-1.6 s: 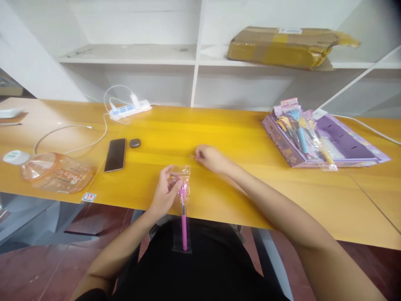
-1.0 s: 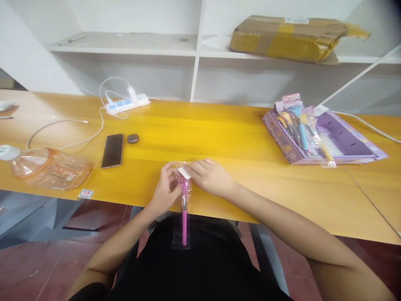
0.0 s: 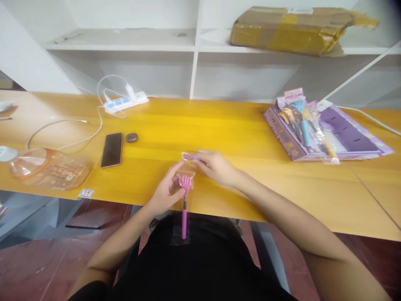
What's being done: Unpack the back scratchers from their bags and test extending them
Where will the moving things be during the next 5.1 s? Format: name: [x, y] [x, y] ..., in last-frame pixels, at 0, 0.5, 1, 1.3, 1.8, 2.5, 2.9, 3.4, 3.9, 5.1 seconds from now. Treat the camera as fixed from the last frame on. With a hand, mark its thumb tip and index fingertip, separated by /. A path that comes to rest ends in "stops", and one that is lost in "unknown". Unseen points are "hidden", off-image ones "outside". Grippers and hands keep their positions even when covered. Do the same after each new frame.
pink and purple label card: [189, 156] [192, 160] [193, 157] [189, 155] [191, 148] [192, 149] [190, 152] [188, 158] [189, 156] [197, 158]
left hand: [189, 189]/[186, 162] [188, 191]/[190, 165] [189, 193]/[190, 165] [189, 195]/[190, 166] [189, 200]/[191, 166] [188, 195]/[188, 162] [187, 196]/[190, 164] [189, 196]/[190, 165] [188, 194]/[192, 165] [189, 170]/[190, 151]
right hand: [193, 161]/[185, 158] [195, 162]/[193, 166] [196, 160]/[194, 164] [195, 158]/[193, 163] [192, 152]/[196, 150] [194, 155]/[196, 153] [194, 156]/[197, 161] [193, 160]/[199, 164] [194, 154]/[191, 153] [199, 158]/[197, 147]

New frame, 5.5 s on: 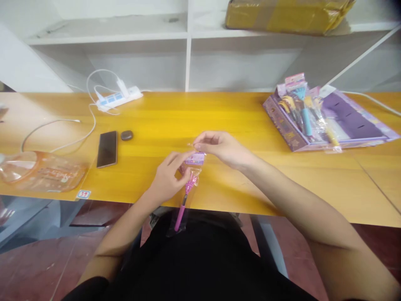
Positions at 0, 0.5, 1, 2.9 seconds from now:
left hand: [187, 169]/[195, 155] [190, 171]/[197, 156] [192, 169]/[193, 164] [191, 176]/[195, 169]
right hand: [193, 147]/[194, 146] [192, 144]/[194, 144] [198, 172]/[191, 170] unknown

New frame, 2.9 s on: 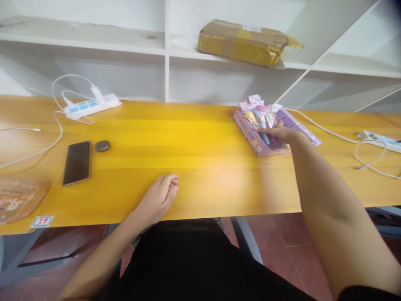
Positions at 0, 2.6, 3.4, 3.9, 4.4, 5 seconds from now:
bunch of bagged back scratchers: hidden [181, 67] [162, 109] [153, 127] stops
left hand: [175, 186]/[178, 179] [179, 191]/[182, 187] [179, 193]/[183, 188] [180, 192]/[183, 188] [181, 191]/[184, 188] [172, 164]/[172, 153]

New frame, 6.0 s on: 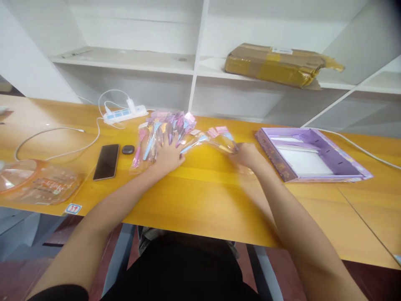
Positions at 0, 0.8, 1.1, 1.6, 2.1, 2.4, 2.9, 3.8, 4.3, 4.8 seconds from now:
bunch of bagged back scratchers: [163, 136] [159, 137] [160, 136] [164, 136] [161, 138] [162, 136] [163, 135] [151, 132] stops
blue back scratcher: [236, 146] [209, 153] [209, 151] [198, 142] [201, 142] [201, 142] [193, 135] [194, 151] [181, 215] [180, 222]
clear plastic bag: [236, 147] [209, 153] [209, 151] [198, 142] [201, 142] [201, 142] [193, 135] [194, 151] [178, 220] [176, 229]
pink and purple label card: [221, 130] [197, 127] [204, 128] [202, 121] [204, 124] [204, 124] [197, 122] [201, 133] [197, 176] [203, 190]
light blue handle grip: hidden [214, 170] [212, 167] [196, 153] [199, 151] [199, 151] [195, 154] [189, 160] [173, 233] [164, 248]
yellow back scratcher in clear bag: [222, 145] [191, 145] stops
left hand: [181, 155]/[183, 147] [179, 153]/[184, 142] [179, 153]/[183, 143] [148, 132]/[146, 128] [144, 139]/[141, 139] [143, 130]/[136, 125] [162, 148]/[161, 133] [175, 152]/[178, 148] [191, 197]/[198, 186] [195, 217]/[198, 183]
right hand: [231, 155]/[233, 155] [204, 153]/[204, 153] [203, 149]/[210, 136] [196, 139]/[198, 134] [215, 161]/[213, 155] [214, 160]/[213, 153] [176, 141]/[182, 131] [192, 158]/[189, 152] [199, 218]/[191, 207] [209, 204]/[213, 206]

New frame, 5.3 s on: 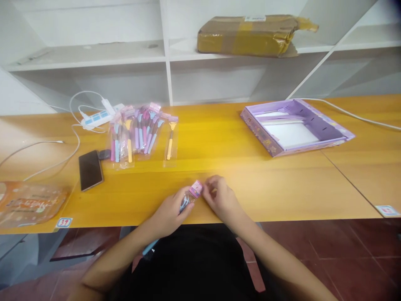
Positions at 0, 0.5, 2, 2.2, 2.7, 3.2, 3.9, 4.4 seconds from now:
blue back scratcher: [172, 217] [173, 217] [182, 216] [193, 227] [186, 203] [202, 136] [226, 177] [232, 216]
clear plastic bag: [170, 220] [172, 218] [189, 196] [206, 183] [239, 143] stops
pink and purple label card: [196, 189] [197, 194] hidden [191, 198] stops
light blue handle grip: [150, 247] [149, 247] [169, 243] [186, 248] [183, 237] [206, 150] [206, 175] [201, 209]
left hand: [193, 203]/[196, 190] [193, 205]/[197, 192] [197, 227]/[190, 196] [201, 243]/[201, 234] [195, 210]/[200, 199] [206, 136]/[205, 127] [201, 177]/[200, 178] [188, 200]/[189, 208]
right hand: [204, 186]/[207, 186] [204, 191]/[201, 192] [201, 182]/[193, 188] [237, 144]/[228, 153] [242, 118]/[242, 118] [224, 139]/[225, 136] [210, 168]/[226, 183] [215, 207]/[237, 223]

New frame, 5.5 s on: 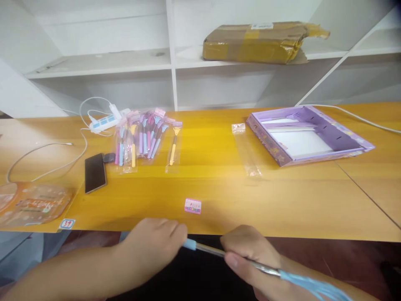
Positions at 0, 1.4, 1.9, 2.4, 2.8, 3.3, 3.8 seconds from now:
blue back scratcher: [254, 263] [219, 147] stops
light blue handle grip: [187, 243] [199, 151] stops
yellow back scratcher in clear bag: [174, 145] [174, 145] [182, 181] [185, 226] [167, 238] [166, 240] [156, 244]
left hand: [169, 229]/[172, 241] [178, 148]/[174, 138] [177, 190]/[189, 171] [190, 223]/[192, 209] [185, 230]/[198, 209] [183, 232]/[201, 212] [176, 234]/[181, 215]
right hand: [230, 257]/[254, 266] [217, 152]/[221, 151] [225, 191]/[227, 182] [211, 206]/[213, 198] [217, 205]/[215, 203] [218, 211]/[212, 213] [204, 201]/[205, 207]

